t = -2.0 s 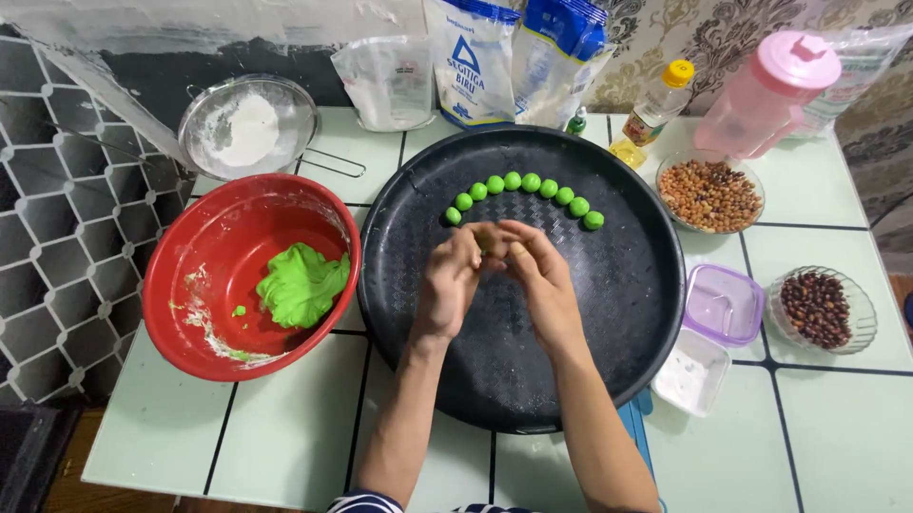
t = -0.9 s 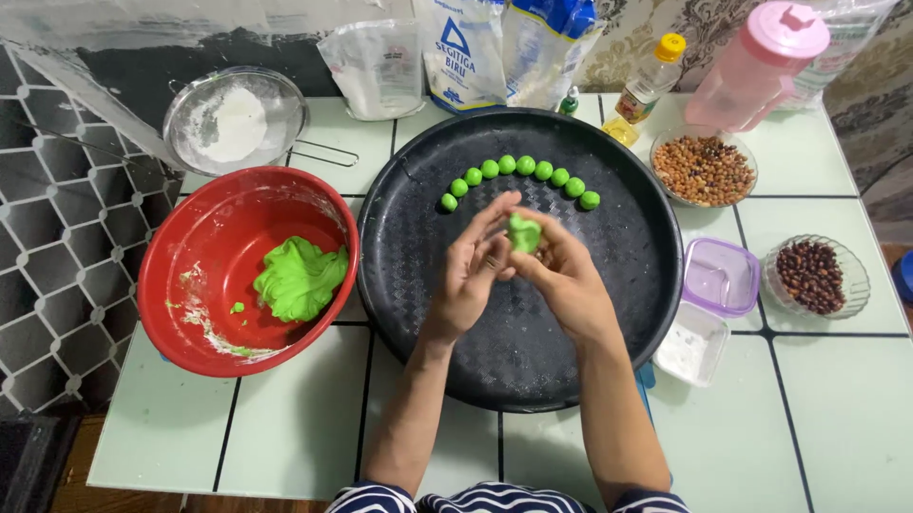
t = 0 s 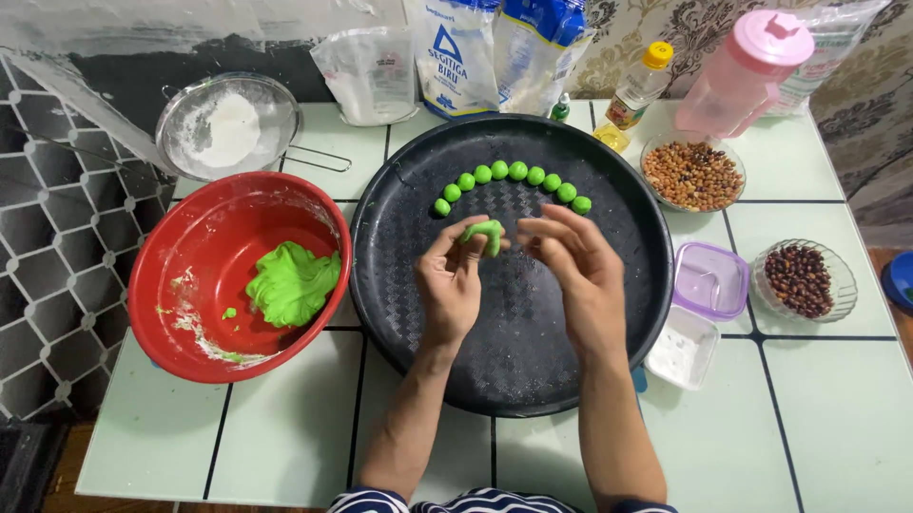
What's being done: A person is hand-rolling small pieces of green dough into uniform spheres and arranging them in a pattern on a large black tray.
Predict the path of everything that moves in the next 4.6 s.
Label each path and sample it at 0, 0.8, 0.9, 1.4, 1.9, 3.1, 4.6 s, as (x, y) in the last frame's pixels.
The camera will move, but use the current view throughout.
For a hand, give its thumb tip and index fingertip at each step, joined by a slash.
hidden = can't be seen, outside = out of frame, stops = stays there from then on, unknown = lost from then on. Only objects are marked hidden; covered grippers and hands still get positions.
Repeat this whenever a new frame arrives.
small piece of green dough: (485, 235) (520, 228) (511, 218) (482, 233) (508, 242) (485, 250) (526, 256)
left hand: (489, 239)/(485, 216) (504, 240)/(514, 206) (513, 243)/(508, 203) (456, 225)/(488, 213) (499, 245)/(519, 216) (472, 241)/(474, 194) (533, 276)/(526, 210)
right hand: (545, 247)/(541, 208) (533, 234)/(542, 190) (520, 248)/(526, 193) (526, 247)/(522, 218) (502, 248)/(492, 210) (497, 268)/(500, 212) (519, 252)/(536, 195)

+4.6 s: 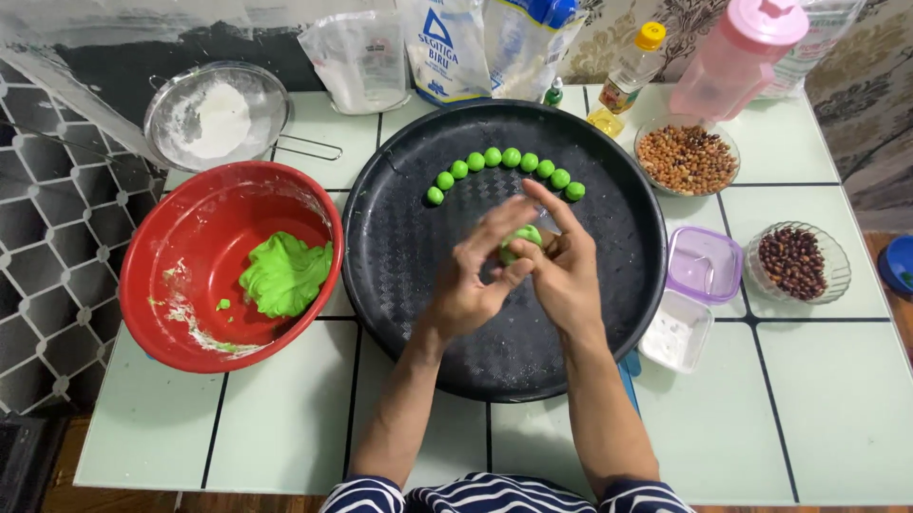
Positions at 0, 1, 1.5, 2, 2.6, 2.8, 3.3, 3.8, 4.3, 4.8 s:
small piece of green dough: (521, 242) (510, 219) (450, 223) (467, 222) (515, 239) (517, 247) (508, 221) (468, 231) (520, 216) (502, 228)
left hand: (528, 262)/(520, 195) (497, 230)/(499, 196) (425, 221)/(465, 215) (456, 215)/(490, 209) (523, 259)/(516, 228) (516, 260)/(534, 226) (485, 217)/(511, 206) (445, 222)/(471, 216) (509, 296)/(504, 192) (472, 221)/(495, 204)
right hand: (514, 238)/(531, 181) (508, 233)/(516, 186) (499, 243)/(490, 209) (490, 246)/(488, 197) (507, 259)/(527, 191) (504, 262)/(522, 188) (516, 228)/(530, 183) (503, 240)/(502, 200) (511, 227)/(518, 192) (517, 233)/(528, 191)

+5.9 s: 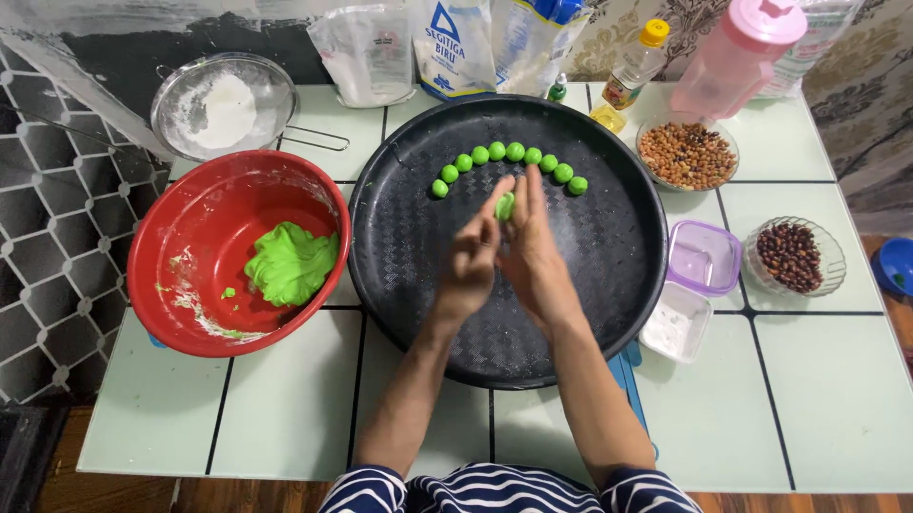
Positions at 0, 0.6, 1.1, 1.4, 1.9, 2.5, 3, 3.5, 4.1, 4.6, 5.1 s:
small piece of green dough: (504, 207) (508, 230) (517, 235) (490, 208) (524, 225) (480, 202) (516, 240) (552, 278) (530, 261) (521, 260) hidden
left hand: (480, 216)/(496, 178) (512, 235)/(507, 177) (500, 223)/(509, 214) (497, 209)/(507, 190) (515, 236)/(487, 171) (482, 222)/(485, 202) (513, 297)/(542, 228) (544, 316)/(549, 242) (558, 268)/(549, 258) (547, 261)/(540, 233) (490, 223)/(540, 224)
right hand: (527, 214)/(532, 164) (507, 233)/(517, 182) (518, 231)/(536, 182) (525, 234)/(530, 171) (513, 236)/(535, 175) (505, 240)/(498, 185) (588, 201)/(600, 156) (574, 215)/(607, 159) (669, 217)/(671, 221) (667, 228)/(680, 268) (511, 289)/(518, 248)

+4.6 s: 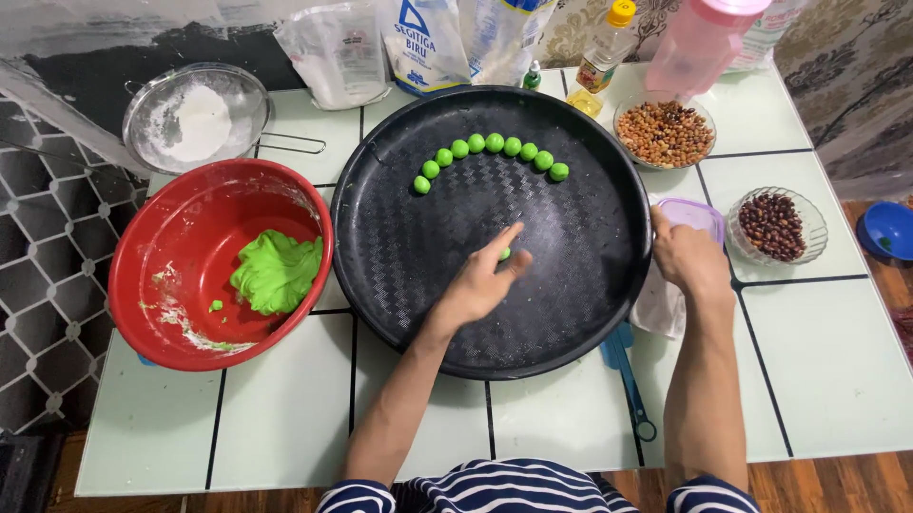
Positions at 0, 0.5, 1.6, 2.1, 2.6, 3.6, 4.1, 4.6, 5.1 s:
small piece of green dough: (504, 254) hidden (493, 191) (492, 185) (461, 194) (457, 179) (489, 190) (491, 169) (486, 191)
left hand: (528, 253)/(521, 225) (469, 219)/(520, 216) (478, 194)/(488, 177) (455, 181)/(489, 169) (445, 180)/(471, 166) (455, 176)/(451, 178) (503, 192)/(481, 149) (489, 193)/(483, 156) (467, 187)/(496, 175)
right hand: (648, 211)/(664, 250) (494, 283)/(498, 242) (489, 196)/(495, 179) (510, 188)/(509, 165) (478, 203)/(484, 169) (497, 193)/(475, 162) (484, 200)/(512, 144) (514, 180)/(508, 138) (487, 204)/(494, 158)

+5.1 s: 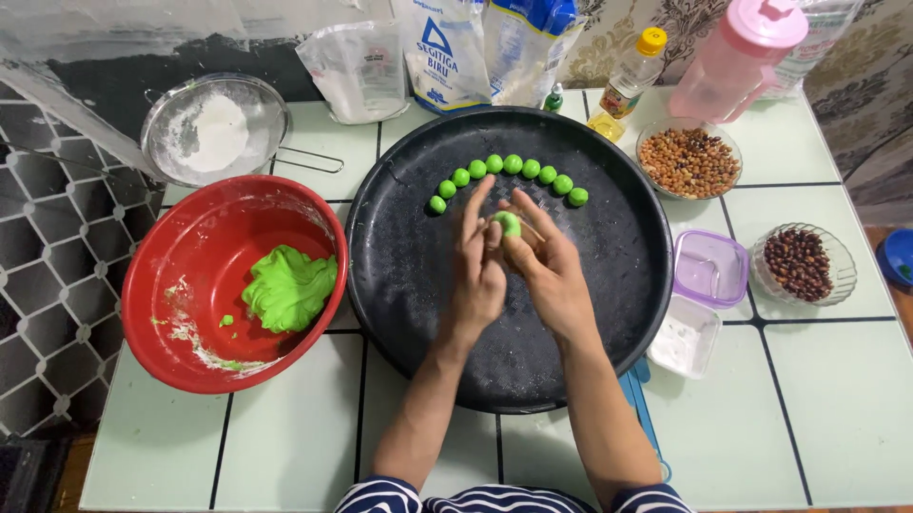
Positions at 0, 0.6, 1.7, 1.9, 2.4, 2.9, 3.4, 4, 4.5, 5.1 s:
small piece of green dough: (508, 224) (525, 219) (509, 246) (520, 223) (479, 224) (511, 253) (513, 241) (519, 223) (496, 224) (508, 232)
left hand: (489, 221)/(518, 206) (499, 220)/(525, 195) (488, 229)/(499, 218) (490, 225)/(507, 206) (480, 222)/(485, 209) (533, 257)/(532, 196) (501, 236)/(531, 214) (492, 222)/(513, 198) (488, 221)/(492, 193) (485, 215)/(514, 206)
right hand: (508, 237)/(517, 189) (539, 222)/(548, 183) (511, 254)/(528, 206) (531, 228)/(544, 188) (521, 232)/(522, 198) (509, 247)/(533, 197) (501, 255)/(523, 194) (536, 220)/(543, 185) (503, 236)/(515, 190) (523, 237)/(532, 195)

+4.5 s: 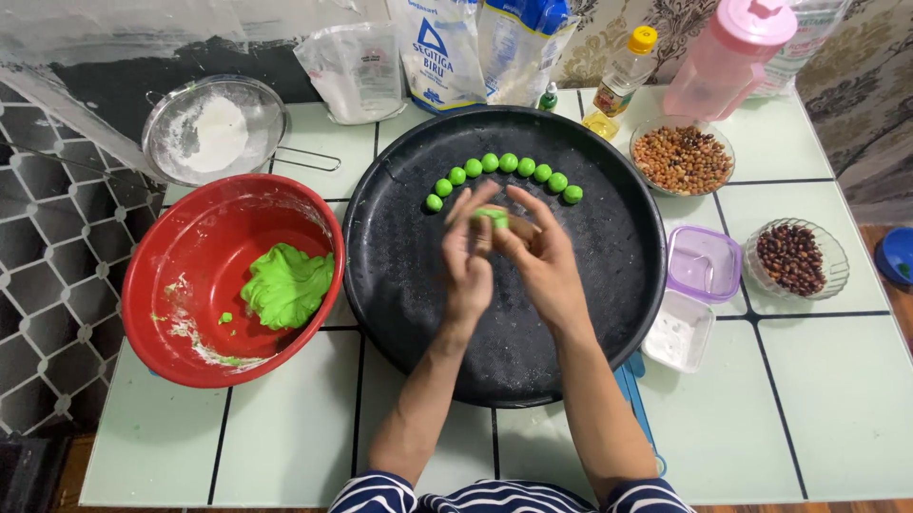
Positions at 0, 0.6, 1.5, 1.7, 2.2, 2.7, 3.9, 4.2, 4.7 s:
small piece of green dough: (491, 217) (502, 224) (530, 238) (520, 214) (496, 217) (470, 188) (464, 193) (490, 214) (503, 202)
left hand: (482, 213)/(487, 186) (479, 207)/(509, 198) (523, 243)/(509, 177) (521, 232)/(525, 177) (496, 211)/(506, 196) (474, 202)/(472, 168) (464, 197)/(471, 159) (470, 205)/(464, 150) (481, 202)/(497, 185)
right hand: (497, 228)/(509, 183) (518, 229)/(526, 187) (518, 234)/(543, 169) (516, 219)/(532, 159) (492, 225)/(508, 164) (525, 209)/(507, 159) (529, 205)/(510, 160) (482, 227)/(496, 167) (516, 209)/(530, 155)

